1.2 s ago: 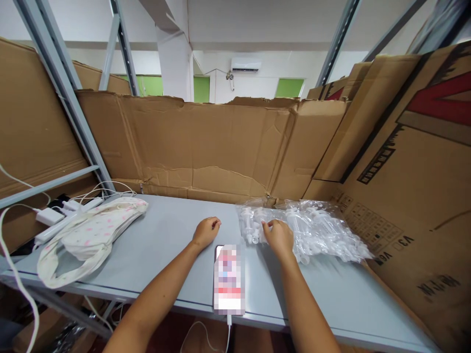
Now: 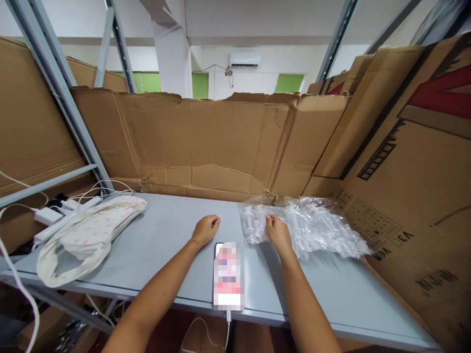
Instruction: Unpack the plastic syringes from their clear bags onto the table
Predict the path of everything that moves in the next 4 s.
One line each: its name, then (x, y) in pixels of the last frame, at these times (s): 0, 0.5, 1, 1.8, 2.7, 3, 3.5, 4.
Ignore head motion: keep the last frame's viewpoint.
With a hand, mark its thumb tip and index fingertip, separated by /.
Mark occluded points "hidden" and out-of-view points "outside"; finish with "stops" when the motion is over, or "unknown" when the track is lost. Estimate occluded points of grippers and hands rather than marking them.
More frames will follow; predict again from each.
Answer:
clear plastic bag: (254, 223) (255, 223) (253, 210) (234, 221) (234, 204) (236, 204) (240, 204) (242, 204)
plastic syringe: hidden hidden (247, 210) (233, 219) (234, 211) (236, 211) (238, 211) (240, 210)
left hand: (218, 221)/(221, 224) (218, 222)/(221, 225) (220, 216)/(221, 216) (215, 208)/(222, 203) (213, 209)/(211, 200) (213, 210)/(213, 202) (217, 215)/(213, 202) (217, 219)/(221, 215)
right hand: (268, 217)/(265, 218) (268, 220)/(265, 226) (270, 210)/(270, 217) (258, 215)/(259, 221) (254, 216)/(256, 214) (257, 216)/(260, 216) (258, 217)/(260, 215) (262, 214)/(265, 217)

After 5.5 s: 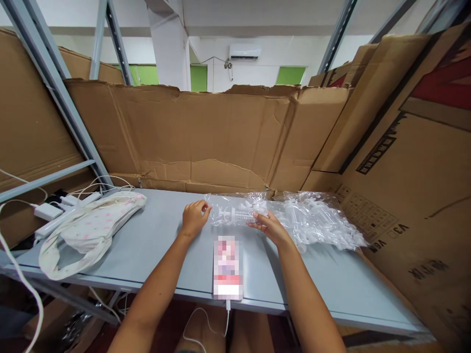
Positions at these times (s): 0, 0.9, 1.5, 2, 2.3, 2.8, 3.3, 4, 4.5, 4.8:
clear plastic bag: (235, 209) (234, 209) (234, 210) (238, 209) (238, 206) (238, 206) (243, 196) (251, 184) stops
plastic syringe: (237, 214) (238, 213) (238, 214) (237, 215) (239, 211) (239, 211) (237, 190) (187, 205) (194, 218) (194, 216)
left hand: (211, 209)/(210, 211) (194, 196)/(196, 196) (208, 210)/(212, 204) (216, 217)/(223, 209) (223, 209)/(228, 200) (226, 214)/(233, 204) (217, 189)/(223, 182) (180, 213)/(177, 207) (182, 224)/(180, 217) (187, 223)/(185, 217)
right hand: (254, 215)/(256, 211) (255, 214)/(256, 209) (255, 217)/(252, 204) (256, 217)/(253, 203) (258, 216)/(254, 203) (258, 217)/(254, 203) (264, 211)/(259, 201) (273, 205)/(273, 199) stops

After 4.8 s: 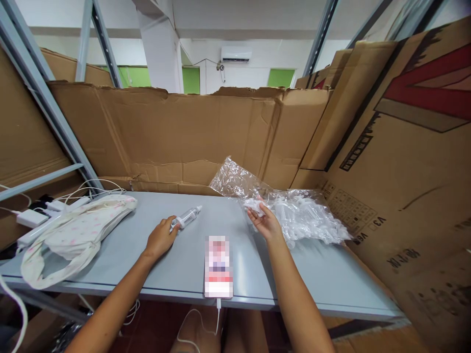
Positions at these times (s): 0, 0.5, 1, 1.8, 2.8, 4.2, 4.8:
clear plastic bag: (238, 184) (238, 185) (236, 192) (233, 196) (230, 203) (238, 196) (240, 199)
small white syringe cap: (252, 205) (252, 205) (248, 208) (247, 209) (245, 211) (223, 214) (221, 218)
left hand: (178, 224)/(177, 219) (178, 220)/(177, 213) (207, 193)/(207, 182) (208, 189)/(201, 182) (205, 197)/(203, 200) (211, 204)/(219, 203) (221, 225)/(229, 215)
right hand: (259, 205)/(261, 200) (258, 205)/(260, 200) (252, 208)/(252, 200) (250, 209)/(250, 200) (249, 213)/(247, 202) (239, 214)/(244, 197) (236, 213)/(237, 203)

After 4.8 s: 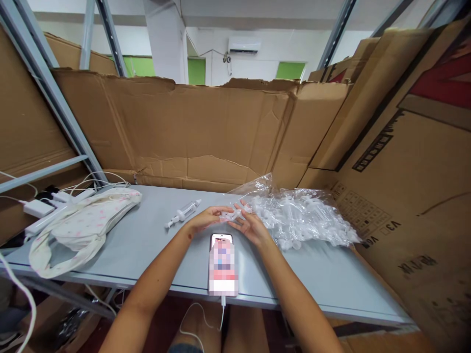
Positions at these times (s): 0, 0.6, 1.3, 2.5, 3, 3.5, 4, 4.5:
clear plastic bag: (247, 196) (248, 198) (249, 196) (256, 190) stops
small white syringe cap: (227, 216) (216, 221) (216, 223) hidden hidden hidden hidden (200, 219)
left hand: (227, 222)/(235, 212) (213, 223)/(218, 221) (220, 228)/(221, 220) (222, 214)/(226, 210) (226, 215)/(225, 209) (228, 215)/(224, 206) (226, 217)/(226, 208) (225, 221)/(227, 207)
right hand: (242, 211)/(243, 201) (243, 211)/(244, 202) (244, 210)/(246, 201) (250, 206)/(253, 195) (260, 202)/(255, 193) (262, 202)/(258, 192) (263, 202)/(255, 193) (266, 202)/(257, 193)

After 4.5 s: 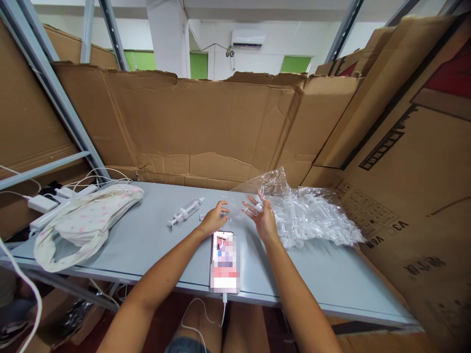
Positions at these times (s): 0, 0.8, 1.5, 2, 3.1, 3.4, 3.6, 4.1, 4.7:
clear plastic bag: (259, 190) (257, 185) (258, 187) (258, 185) (259, 191) (258, 188) (258, 189) (273, 188) (240, 192)
left hand: (227, 218)/(229, 205) (227, 218)/(228, 205) (228, 219)/(229, 205) (228, 219)/(230, 205) (227, 212)/(225, 201) (228, 212)/(227, 203) (229, 214)/(230, 207) (228, 216)/(229, 217) (216, 194)/(220, 194)
right hand: (269, 200)/(259, 191) (257, 202)/(255, 192) (253, 203)/(250, 195) (250, 204)/(248, 198) (244, 210)/(247, 205) (245, 209)/(247, 209) (243, 210)/(246, 206) (263, 202)/(259, 199) (243, 212)/(233, 208)

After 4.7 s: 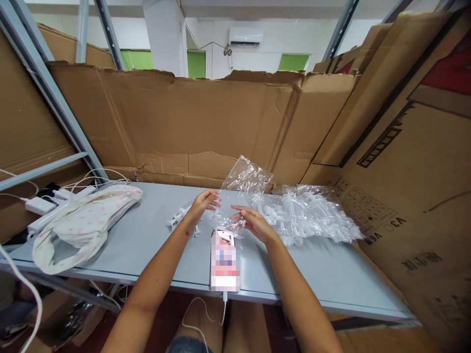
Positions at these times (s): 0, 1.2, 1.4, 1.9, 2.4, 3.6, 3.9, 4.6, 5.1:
clear plastic bag: (239, 191) (223, 240) (222, 243) (225, 226) (227, 224) (248, 196) (243, 192) (230, 189) (234, 184)
left hand: (215, 193)/(219, 194) (221, 199)/(220, 207) (216, 197)/(216, 207) (212, 194)/(214, 200) (207, 192)/(209, 197) (226, 205)/(226, 210) (223, 202)/(223, 206) (216, 194)/(216, 200) (228, 209)/(221, 192)
right hand: (242, 211)/(232, 207) (245, 205)/(242, 211) (245, 205)/(242, 213) (247, 205)/(241, 207) (243, 207)/(242, 211) (265, 200)/(258, 204) (253, 201)/(248, 206) (241, 216)/(238, 199) (242, 209)/(242, 202)

